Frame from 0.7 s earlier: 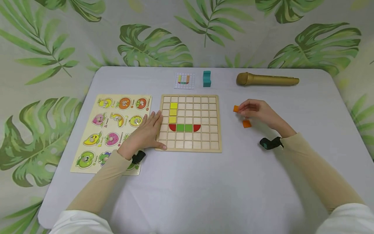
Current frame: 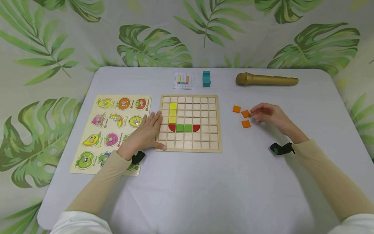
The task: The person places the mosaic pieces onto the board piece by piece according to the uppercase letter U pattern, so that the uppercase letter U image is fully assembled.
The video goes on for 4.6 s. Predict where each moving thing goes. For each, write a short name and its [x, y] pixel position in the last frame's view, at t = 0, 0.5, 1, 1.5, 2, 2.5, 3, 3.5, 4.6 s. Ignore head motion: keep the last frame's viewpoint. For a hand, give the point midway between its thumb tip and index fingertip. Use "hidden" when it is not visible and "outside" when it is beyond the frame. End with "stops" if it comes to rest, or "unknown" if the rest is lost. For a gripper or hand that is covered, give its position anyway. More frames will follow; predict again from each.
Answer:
orange square mosaic tile: [246, 124] [245, 124] [241, 123] [219, 118] [198, 120] stops
right hand: [254, 114] [248, 122] [243, 121] [221, 116] [200, 117] [198, 119] [211, 113] [244, 105] [248, 112]

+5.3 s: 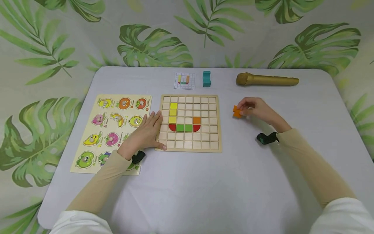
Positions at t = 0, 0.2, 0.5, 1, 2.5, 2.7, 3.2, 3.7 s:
orange square mosaic tile: [237, 114] [227, 113] [210, 113] [196, 113] stops
right hand: [240, 111] [229, 109] [212, 109] [198, 110] [247, 101] [250, 102] [242, 106] unknown

